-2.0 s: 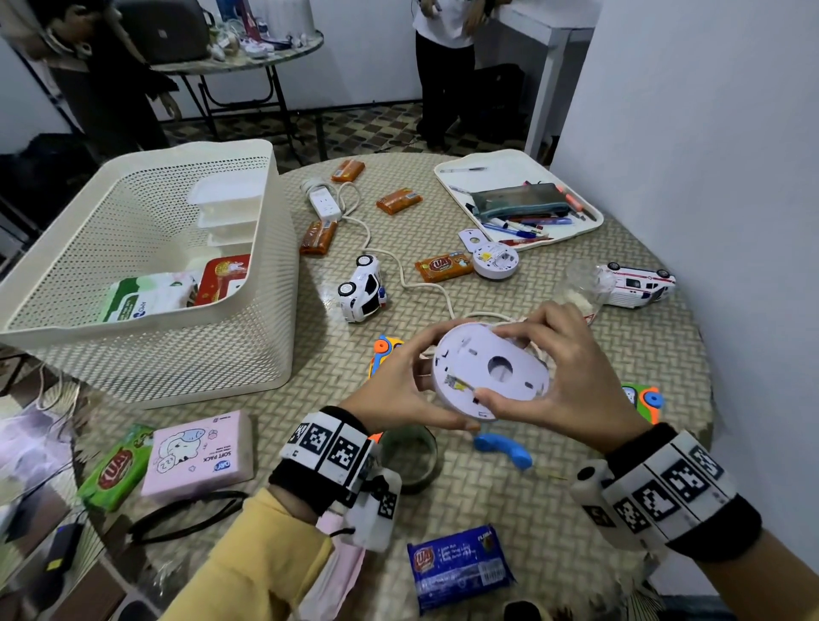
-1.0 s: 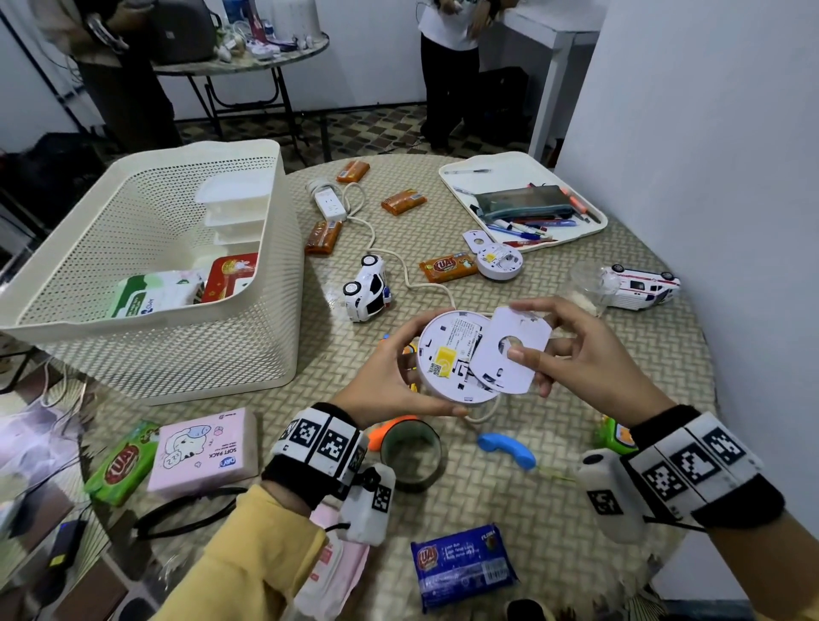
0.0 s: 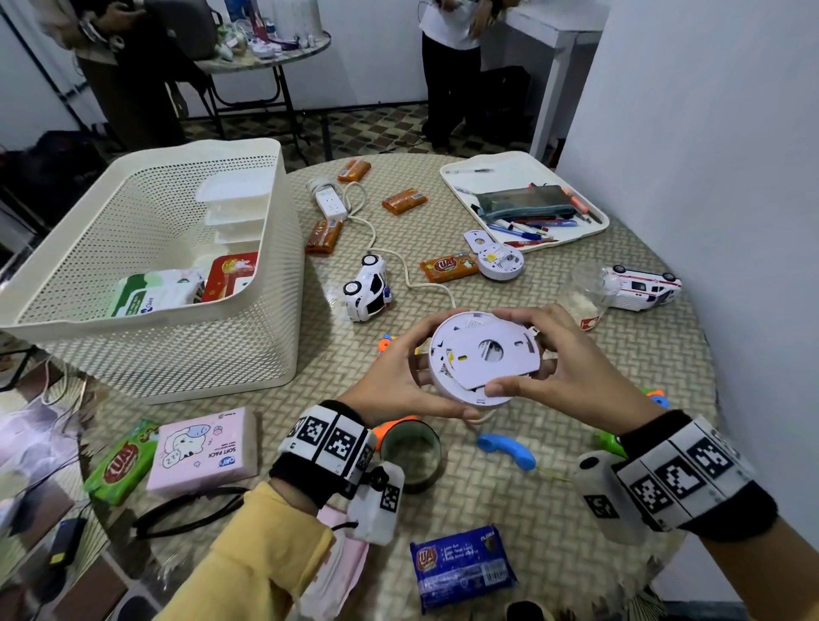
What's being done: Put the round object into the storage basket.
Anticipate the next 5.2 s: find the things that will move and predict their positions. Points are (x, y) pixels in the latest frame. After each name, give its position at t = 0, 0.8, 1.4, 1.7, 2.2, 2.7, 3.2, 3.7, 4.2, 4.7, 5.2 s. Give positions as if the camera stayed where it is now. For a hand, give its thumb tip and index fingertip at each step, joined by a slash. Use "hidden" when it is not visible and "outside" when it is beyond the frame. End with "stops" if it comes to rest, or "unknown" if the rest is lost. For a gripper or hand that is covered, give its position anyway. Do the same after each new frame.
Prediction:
round white smoke detector: (473, 360) (488, 366) (490, 370) (490, 364) (492, 364) (497, 349) (505, 314) (489, 306) (428, 324) (333, 369) (148, 441)
white detector mounting plate: (493, 352) (493, 364) (493, 367) (493, 360) (496, 360) (500, 346) (508, 310) (492, 302) (433, 320) (339, 367) (154, 441)
clear jar with red label: (585, 297) (585, 297) (585, 297) (585, 297) (585, 297) (585, 297) (585, 296) (579, 285) (536, 342) (439, 432) (247, 540)
left hand: (469, 416)/(466, 322) (480, 422)/(479, 328) (482, 422)/(489, 326) (486, 417)/(481, 325) (496, 419)/(479, 327) (506, 390)/(487, 321) (519, 346)/(493, 295) (504, 337)/(477, 287) (439, 359)/(426, 297) (336, 420)/(336, 327) (141, 507)/(154, 403)
right hand: (490, 394)/(492, 313) (478, 395)/(490, 338) (474, 394)/(473, 338) (485, 393)/(499, 338) (486, 391)/(514, 347) (585, 341)/(613, 325) (570, 315)/(604, 297) (561, 307)/(600, 280) (503, 363)/(560, 331) (401, 453)/(474, 425) (194, 563)/(304, 529)

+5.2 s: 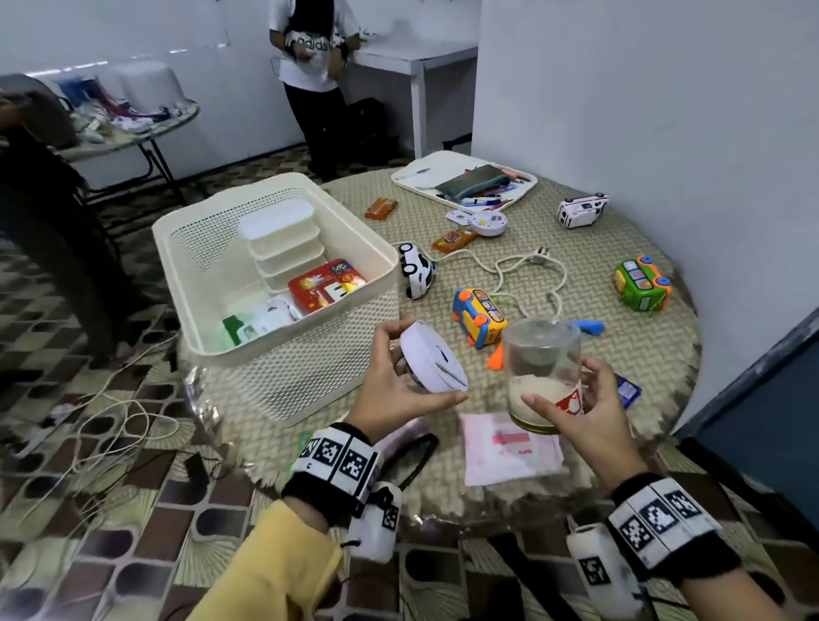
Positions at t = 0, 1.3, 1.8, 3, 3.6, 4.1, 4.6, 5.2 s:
round white smoke detector: (433, 359) (161, 217) (199, 214) (212, 227) (213, 226) (212, 233) (222, 259) (230, 275)
clear jar with red label: (544, 375) (260, 185) (260, 248) (233, 294) stops
left hand: (458, 398)/(418, 336) (180, 234)/(143, 185) (215, 230)/(190, 189) (204, 247)/(216, 198) (205, 247)/(218, 199) (202, 252)/(221, 208) (201, 272)/(234, 240) (211, 279)/(246, 262)
right hand: (527, 399)/(568, 356) (231, 194)/(279, 162) (248, 259)/(280, 228) (220, 308)/(230, 268) (243, 302)/(245, 270) (310, 190)/(312, 171) (332, 204)/(329, 192) (329, 203)/(329, 191)

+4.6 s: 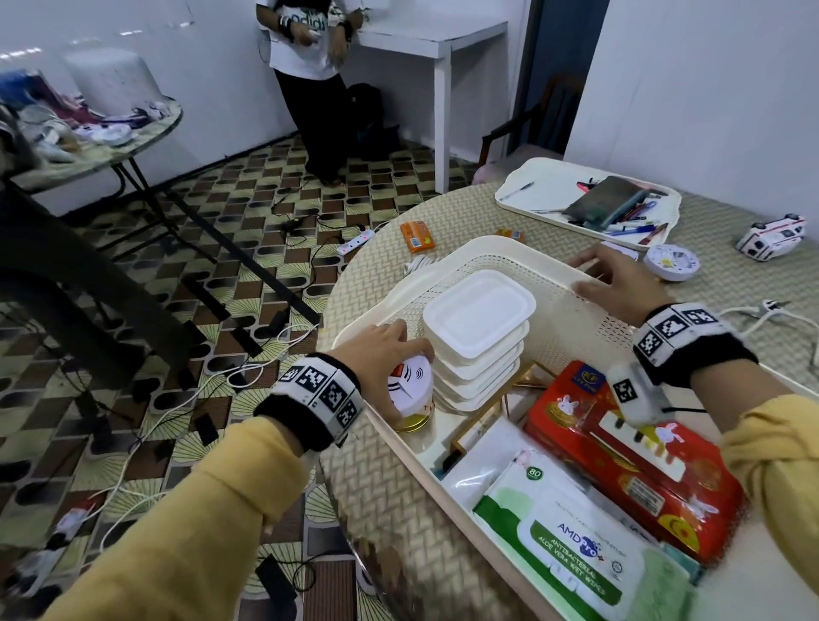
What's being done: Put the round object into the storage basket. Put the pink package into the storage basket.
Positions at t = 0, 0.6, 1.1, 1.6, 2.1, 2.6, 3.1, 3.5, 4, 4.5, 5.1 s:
round white smoke detector: (409, 384) (413, 401) (404, 402) (411, 404) stops
left hand: (405, 422)/(430, 355) (410, 424)/(441, 382) (436, 389)/(435, 357) (465, 347)/(468, 326) outside outside outside outside outside outside/(716, 597) outside/(766, 602)
right hand: (575, 287)/(571, 269) (574, 287)/(570, 268) (574, 288)/(569, 269) (609, 299)/(594, 284) outside outside outside outside outside outside outside

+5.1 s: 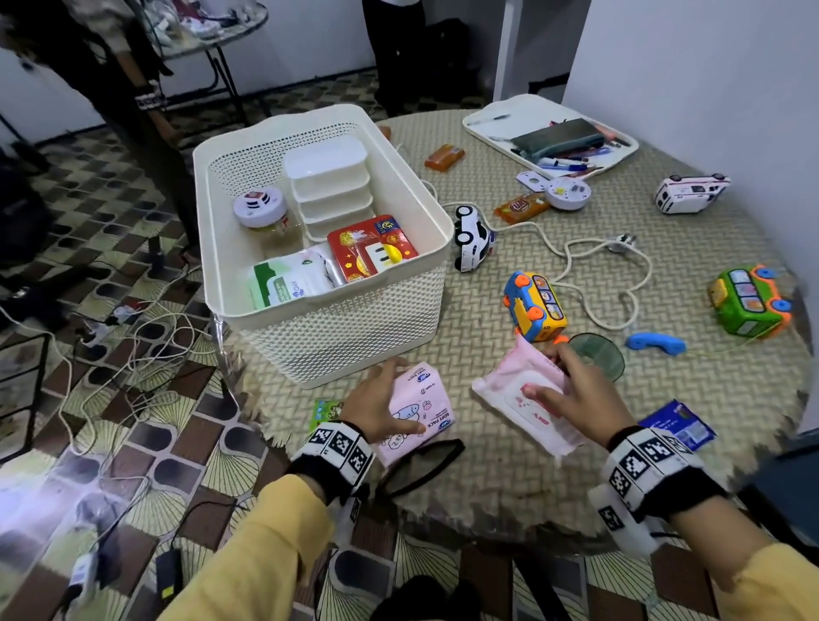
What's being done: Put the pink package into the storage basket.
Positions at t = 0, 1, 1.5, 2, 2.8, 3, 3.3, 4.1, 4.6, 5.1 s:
pink tissue pack with cartoon: (413, 410) (149, 232) (79, 144) (164, 117) (257, 140) (252, 144) (251, 150) (227, 124) (277, 287) (283, 295)
pink wet wipes pack: (530, 396) (336, 209) (239, 144) (296, 163) (279, 265) (277, 264) stops
left hand: (423, 431)/(408, 370) (156, 219)/(103, 185) (78, 131)/(58, 109) (166, 107)/(151, 94) (264, 132)/(258, 117) (260, 140)/(260, 122) (260, 147)/(266, 124) (240, 127)/(270, 81) (298, 285)/(321, 267) (274, 283)/(328, 279)
right hand: (521, 388)/(539, 362) (337, 183)/(366, 133) (256, 132)/(274, 53) (310, 156)/(345, 117) (296, 268)/(329, 256) (292, 272)/(328, 255) (300, 234)/(331, 232) (369, 285)/(409, 272) (367, 285)/(396, 265) (366, 285)/(394, 265)

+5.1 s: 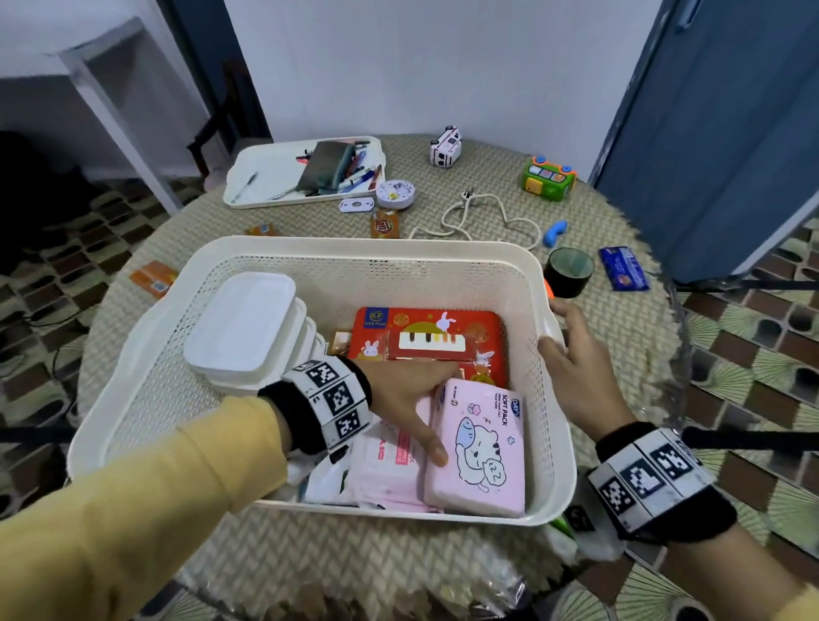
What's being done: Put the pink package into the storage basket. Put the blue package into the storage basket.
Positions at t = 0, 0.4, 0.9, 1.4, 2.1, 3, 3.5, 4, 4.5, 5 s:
pink tissue pack with cartoon: (477, 446) (482, 445) (483, 427) stops
blue snack packet: (623, 268) (623, 268) (623, 268) (623, 268) (623, 268) (623, 268) (623, 268) (622, 274) (633, 276) (626, 302)
left hand: (446, 453)/(456, 394) (453, 464)/(475, 379) (446, 411)/(458, 370) (534, 325)/(536, 297) (659, 565)/(644, 545) (743, 509)/(729, 496) (686, 366)/(677, 359) (651, 328)/(640, 324) (632, 323)/(625, 317) (627, 347)/(615, 346)
right hand: (544, 341)/(539, 305) (544, 340)/(538, 303) (545, 339)/(538, 303) (576, 327)/(562, 318) (740, 528)/(717, 516) (781, 500)/(761, 489) (713, 333)/(701, 334) (643, 277)/(610, 269) (652, 281)/(630, 268) (634, 306)/(614, 292)

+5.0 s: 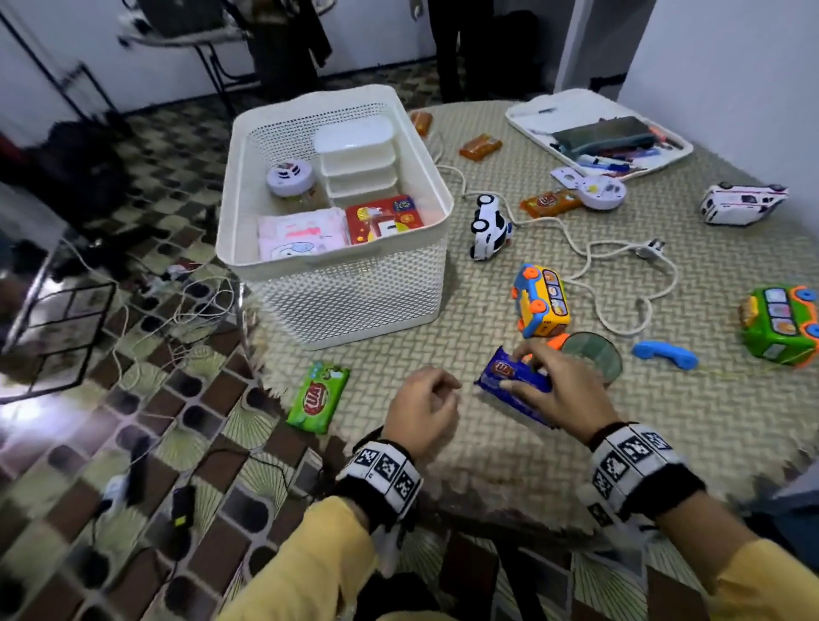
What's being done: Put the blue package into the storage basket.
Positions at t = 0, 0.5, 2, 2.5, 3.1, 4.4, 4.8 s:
blue snack packet: (516, 385) (390, 370) (233, 337) (157, 206) (229, 103) (318, 169) (309, 192)
green snack packet: (319, 396) (326, 394) (115, 344) (101, 227) (134, 77) (278, 191) (276, 188)
left hand: (457, 397)/(461, 393) (336, 398)/(312, 368) (135, 323)/(122, 306) (124, 204)/(111, 187) (167, 62)/(152, 52) (286, 193)/(309, 186) (288, 114)/(297, 90)
right hand: (504, 386)/(515, 364) (376, 353)/(389, 342) (210, 323)/(231, 306) (121, 172)/(150, 161) (206, 67)/(225, 66) (313, 150)/(333, 131) (307, 174)/(325, 168)

